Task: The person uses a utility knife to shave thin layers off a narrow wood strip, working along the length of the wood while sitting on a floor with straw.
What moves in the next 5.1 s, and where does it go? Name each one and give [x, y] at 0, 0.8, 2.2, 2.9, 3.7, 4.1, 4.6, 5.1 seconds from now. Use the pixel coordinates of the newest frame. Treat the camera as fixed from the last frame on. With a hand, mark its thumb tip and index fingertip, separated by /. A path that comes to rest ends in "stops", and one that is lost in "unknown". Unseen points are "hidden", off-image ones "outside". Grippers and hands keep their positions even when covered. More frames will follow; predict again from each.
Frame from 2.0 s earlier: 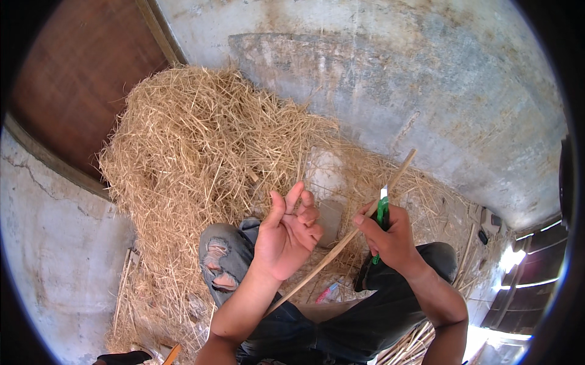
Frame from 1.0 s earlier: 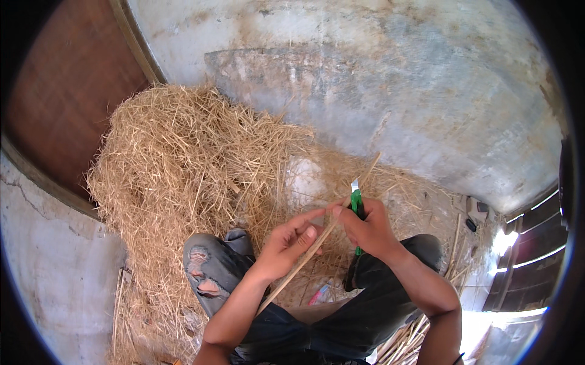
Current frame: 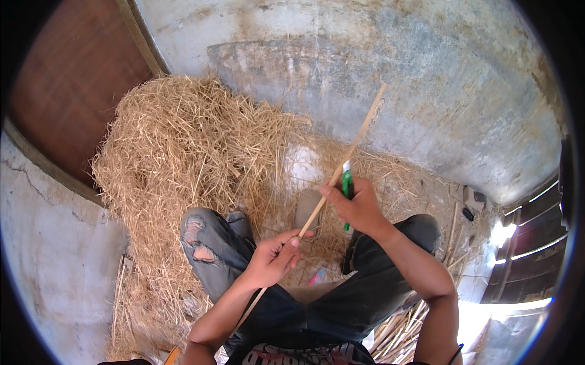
narrow wood strip: [315, 212] [327, 224] [281, 192] [279, 198] [285, 195] [280, 205] [274, 207] [279, 194]
green utility knife: [347, 192] [369, 186] [312, 167] [302, 184] [338, 154] [307, 186] [365, 134] [303, 190]
left hand: [296, 239]/[311, 233] [294, 278]/[307, 271] [284, 193]/[286, 178] [282, 204]/[283, 187] [282, 212]/[284, 192] [283, 211]/[283, 192] [275, 216]/[274, 200] [283, 204]/[284, 195]
right hand: [324, 189]/[327, 195] [354, 170]/[349, 181] [301, 166]/[321, 172] [291, 187]/[307, 190] [324, 155]/[332, 159] [297, 188]/[315, 191] [354, 130]/[362, 148] [298, 194]/[313, 196]

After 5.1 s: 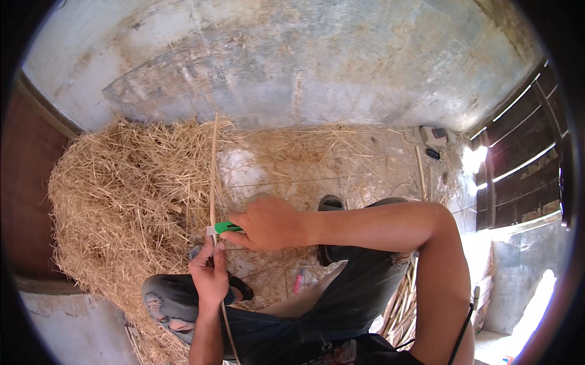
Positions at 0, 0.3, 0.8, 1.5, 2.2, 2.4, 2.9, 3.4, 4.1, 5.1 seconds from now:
narrow wood strip: [214, 237] [217, 240] [223, 248] [237, 252] [230, 248] [224, 246] [232, 256] [232, 258] [229, 251] [215, 255]
green utility knife: [234, 227] [235, 213] [264, 190] [281, 122] [247, 223] [249, 211] [288, 145] [262, 167] [249, 231] [394, 96]
left hand: [222, 248]/[220, 235] [222, 241]/[211, 221] [228, 253]/[220, 233] [241, 267]/[237, 246] [234, 259]/[230, 244] [230, 261]/[229, 247] [236, 267]/[230, 249] [237, 270]/[234, 248] [231, 265]/[230, 241] [218, 263]/[214, 241]
right hand: [230, 236]/[249, 227] [232, 220]/[248, 208] [249, 200]/[265, 193] [281, 119]/[298, 130] [240, 234]/[255, 225] [244, 216]/[259, 208] [276, 151]/[289, 156] [252, 171]/[269, 176] [241, 245]/[259, 235] [389, 99]/[391, 104]

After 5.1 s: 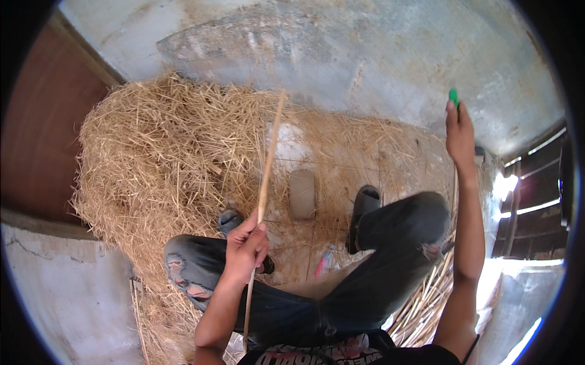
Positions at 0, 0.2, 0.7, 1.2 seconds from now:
narrow wood strip: [261, 217] [260, 214] [272, 229] [274, 277]
green utility knife: [454, 102] [437, 218] [405, 282] [422, 246]
left hand: [263, 226]/[262, 203] [262, 224]/[262, 203] [278, 234]/[274, 212] [280, 275]/[275, 257]
right hand: [451, 104]/[450, 110] [425, 219]/[437, 218] [398, 276]/[402, 284] [433, 232]/[431, 232]

